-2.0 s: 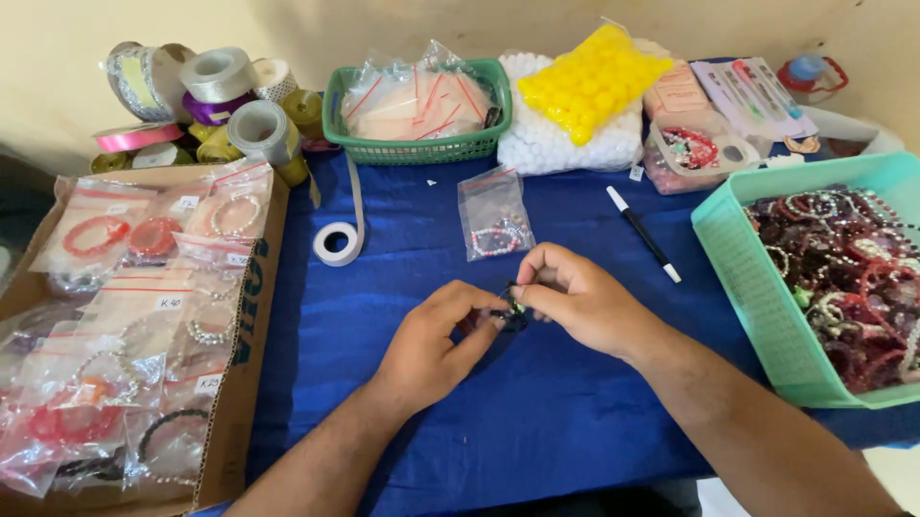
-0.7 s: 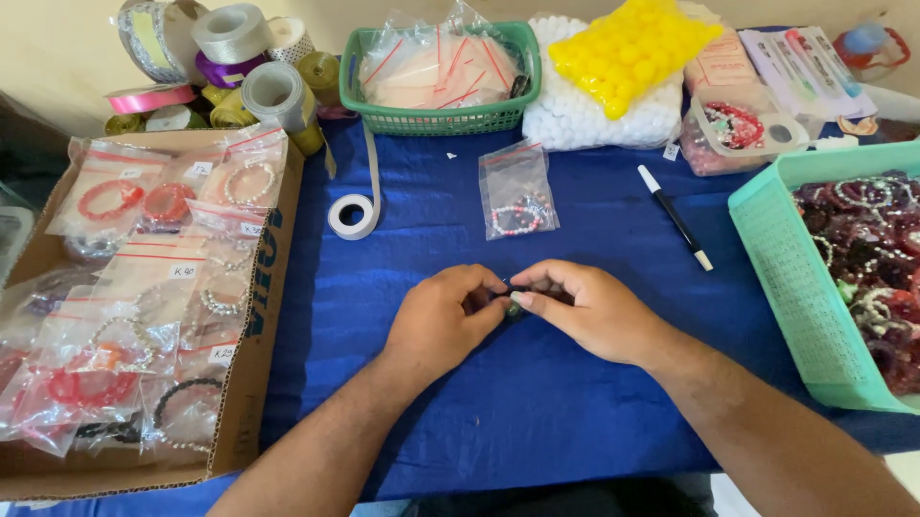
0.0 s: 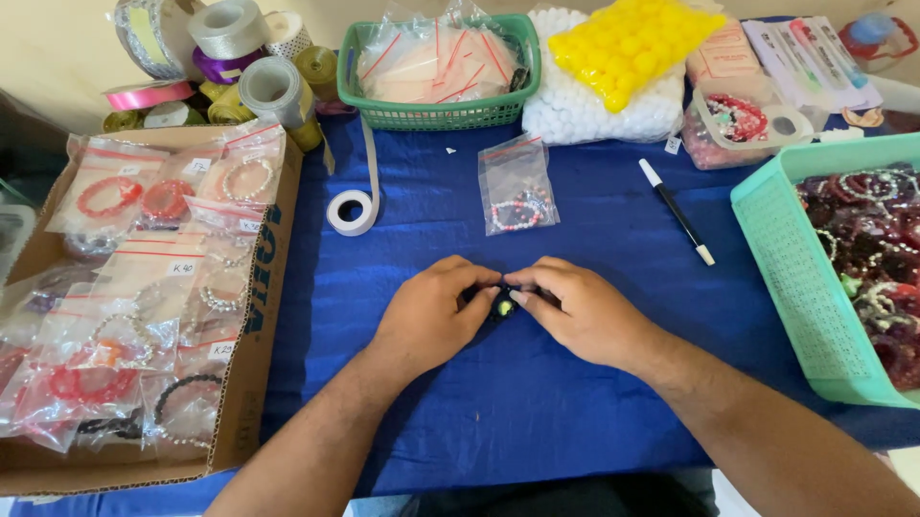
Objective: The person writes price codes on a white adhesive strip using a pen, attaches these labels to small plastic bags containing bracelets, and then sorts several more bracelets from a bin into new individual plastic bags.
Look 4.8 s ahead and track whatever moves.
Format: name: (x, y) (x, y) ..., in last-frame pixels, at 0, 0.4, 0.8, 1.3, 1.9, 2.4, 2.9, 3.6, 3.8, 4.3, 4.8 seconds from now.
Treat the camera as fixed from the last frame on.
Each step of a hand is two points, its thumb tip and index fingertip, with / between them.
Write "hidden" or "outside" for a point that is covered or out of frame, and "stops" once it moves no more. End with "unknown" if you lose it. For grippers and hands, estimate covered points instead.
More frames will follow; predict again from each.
black bracelet with green bead: (503, 303) (500, 304) (508, 307) (508, 307) (508, 307) (508, 307) (508, 307) (508, 307) (500, 298) (497, 309) (495, 321)
small clear zip bag: hidden hidden hidden hidden (417, 55) (509, 245) (489, 315) (459, 294) (452, 289) stops
left hand: (492, 293)/(495, 280) (485, 298)/(487, 274) (466, 215)/(463, 204) (450, 111)/(410, 106) (434, 59)/(425, 69) (464, 209)/(479, 214) (523, 324)/(499, 234) (493, 276)/(474, 227) (483, 275)/(462, 219) (474, 265)/(457, 221) (471, 265)/(454, 220)
right hand: (519, 299)/(507, 284) (513, 315)/(507, 288) (516, 303)/(514, 285) (523, 306)/(521, 302) (525, 302)/(522, 299) (550, 253)/(539, 240) (519, 289)/(523, 307) (518, 301)/(518, 278) (504, 319)/(502, 280) (502, 323)/(501, 293) (498, 335)/(497, 320)

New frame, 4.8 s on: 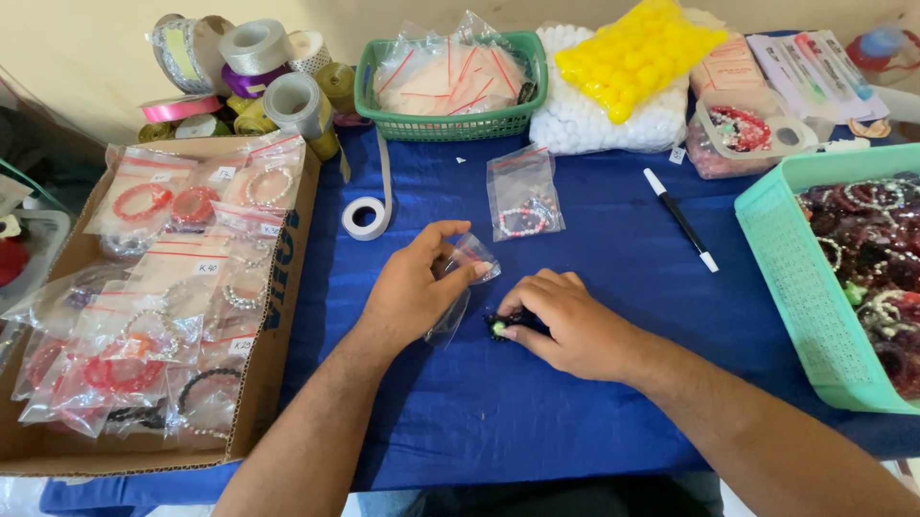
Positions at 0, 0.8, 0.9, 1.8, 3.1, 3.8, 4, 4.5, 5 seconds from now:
black bracelet with green bead: (503, 325) (528, 278) (531, 274) (534, 275) (527, 294) (520, 311) (514, 313) (511, 315) (515, 303)
small clear zip bag: (460, 287) (477, 304) (476, 306) (481, 310) (489, 322) (498, 329) (498, 323) (502, 308) (512, 288)
left hand: (481, 271)/(466, 228) (502, 299)/(498, 243) (505, 304)/(503, 248) (512, 305)/(499, 252) (513, 307)/(520, 261) (510, 306)/(520, 264) (509, 300)/(517, 260) (504, 285)/(513, 252) (495, 268)/(514, 265)
right hand: (507, 339)/(506, 325) (537, 283)/(523, 273) (537, 280)/(523, 273) (538, 286)/(531, 278) (538, 281)/(535, 280) (541, 288)/(523, 279) (552, 281)/(529, 262) (534, 296)/(536, 274) (550, 274)/(556, 246)

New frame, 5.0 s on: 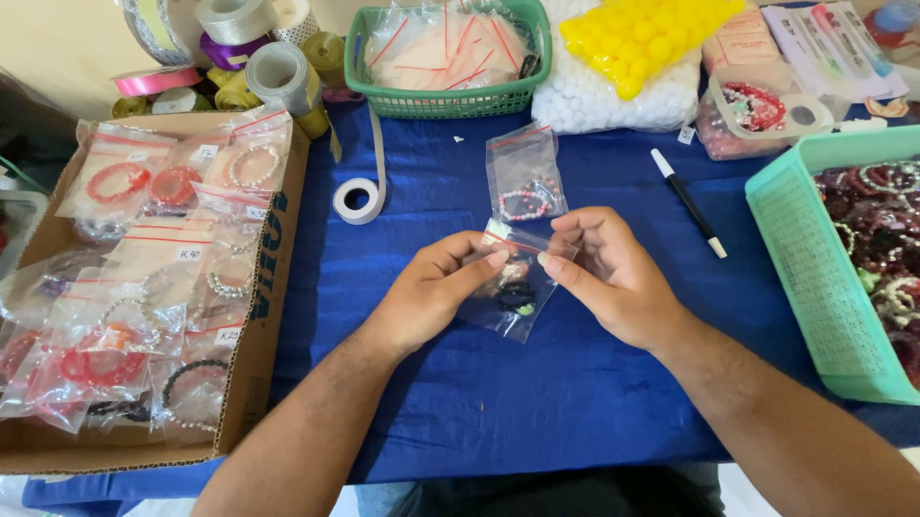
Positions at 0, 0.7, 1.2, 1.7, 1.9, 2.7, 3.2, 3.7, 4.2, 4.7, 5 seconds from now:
black bracelet with green bead: (516, 296) (518, 298) (522, 301) (534, 307) (535, 308) (529, 297) (496, 285) (524, 209) (512, 205) (502, 206) (501, 209)
small clear zip bag: (512, 279) (518, 277) (523, 284) (531, 294) (532, 294) (531, 283) (494, 251) (522, 185) (521, 180) (511, 179) (511, 184)
left hand: (494, 257)/(513, 254) (500, 261)/(513, 254) (499, 267)/(512, 262) (517, 284)/(537, 266) (518, 285)/(535, 272) (500, 266)/(513, 263) (453, 221)/(476, 214) (504, 266)/(483, 202) (522, 279)/(499, 216) (520, 276)/(482, 207) (518, 276)/(484, 204)
right hand: (552, 264)/(558, 235) (557, 269)/(557, 264) (559, 277)/(562, 274) (546, 283)/(545, 285) (548, 284)/(551, 284) (565, 263)/(561, 269) (524, 300)/(515, 267) (557, 219)/(549, 201) (550, 225)/(560, 190) (537, 229)/(542, 189) (539, 229)/(552, 175)

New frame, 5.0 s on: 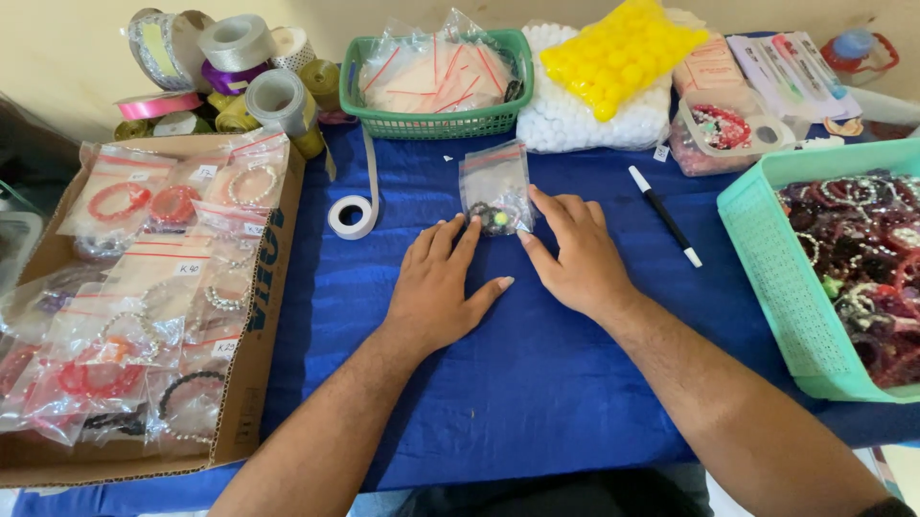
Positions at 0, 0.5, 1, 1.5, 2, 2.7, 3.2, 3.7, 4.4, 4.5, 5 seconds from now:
red beaded bracelet: hidden hidden hidden hidden hidden hidden outside outside (697, 247) (623, 272) (533, 278)
left hand: (505, 283)/(472, 215) (504, 284)/(469, 216) (519, 305)/(504, 300) (512, 315)/(496, 307) (520, 318)/(504, 313) (519, 321)/(507, 313) (523, 321)/(506, 312) (518, 321)/(505, 312) (537, 332)/(532, 292) (548, 347)/(545, 285) (515, 304)/(520, 285)
right hand: (525, 238)/(536, 188) (524, 245)/(535, 193) (684, 225)/(690, 189) (849, 240)/(829, 229) (855, 250)/(851, 240) (878, 231)/(873, 223) outside/(916, 261) outside (765, 230)/(761, 199) (670, 254)/(665, 222) (556, 251)/(553, 250)

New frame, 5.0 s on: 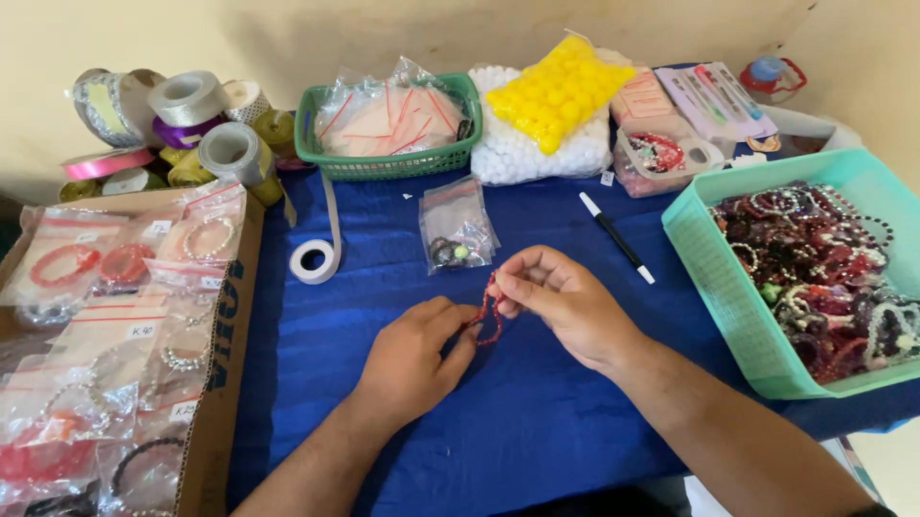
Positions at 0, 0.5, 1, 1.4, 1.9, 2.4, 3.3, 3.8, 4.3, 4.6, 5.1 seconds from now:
red beaded bracelet: (489, 309) (489, 304) (481, 317) (476, 322) (466, 329) (465, 329) (464, 333) (481, 339) stops
left hand: (473, 336)/(477, 316) (470, 335)/(480, 315) (470, 320)/(467, 296) (466, 319)/(462, 314) (459, 326)/(448, 320) (455, 344)/(449, 325) (451, 356)/(450, 326) (405, 187)/(393, 188) (388, 153)/(360, 148) (384, 154)/(368, 155) (412, 89)/(404, 96)
right hand: (509, 280)/(507, 279) (490, 303)/(496, 282) (494, 319)/(476, 301) (489, 324)/(470, 300) (477, 350)/(467, 312) (482, 352)/(471, 313) (477, 360)/(461, 311) (484, 345)/(480, 312) (490, 349)/(486, 320) (489, 349)/(484, 321) (490, 332)/(488, 300)

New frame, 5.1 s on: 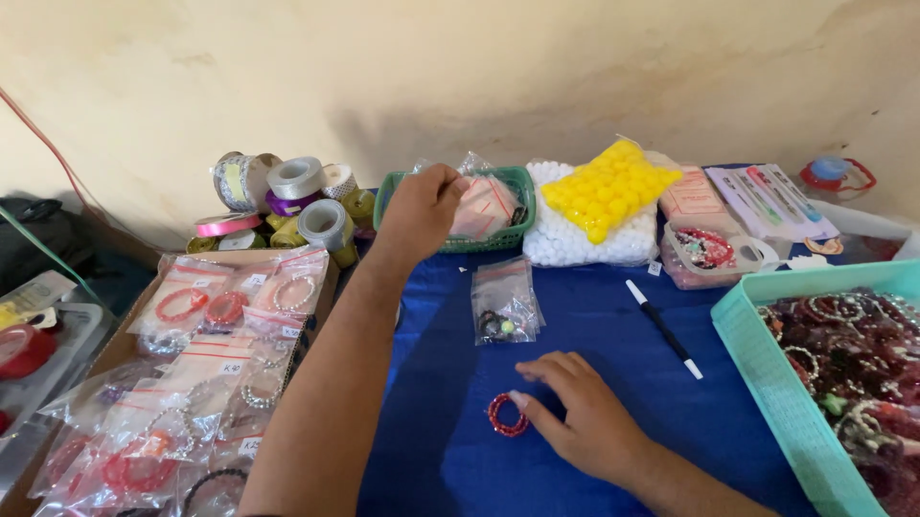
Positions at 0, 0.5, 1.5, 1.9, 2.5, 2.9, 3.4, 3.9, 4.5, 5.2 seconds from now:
red beaded bracelet: (507, 414) (507, 414) (507, 414) (504, 423) (539, 384) (538, 374) (524, 384) (513, 383) (511, 385) (524, 379)
small clear zip bag: (463, 194) (521, 346) (479, 418) (473, 405) (477, 418) (485, 427) stops
left hand: (464, 182)/(458, 186) (506, 300)/(507, 296) (482, 378)/(486, 384) (479, 381)/(479, 376) (472, 374)/(474, 388) (490, 393)/(486, 399) (494, 390)/(485, 396) (490, 387)/(483, 394) (488, 387)/(502, 391) (486, 384)/(507, 389)
right hand: (517, 409)/(518, 377) (538, 380)/(542, 374) (535, 365)/(528, 385) (506, 424)/(512, 400) (541, 380)/(540, 369) (539, 366)/(546, 356) (524, 387)/(531, 369) (530, 392)/(527, 375) (532, 386)/(525, 371) (546, 371)/(540, 355)

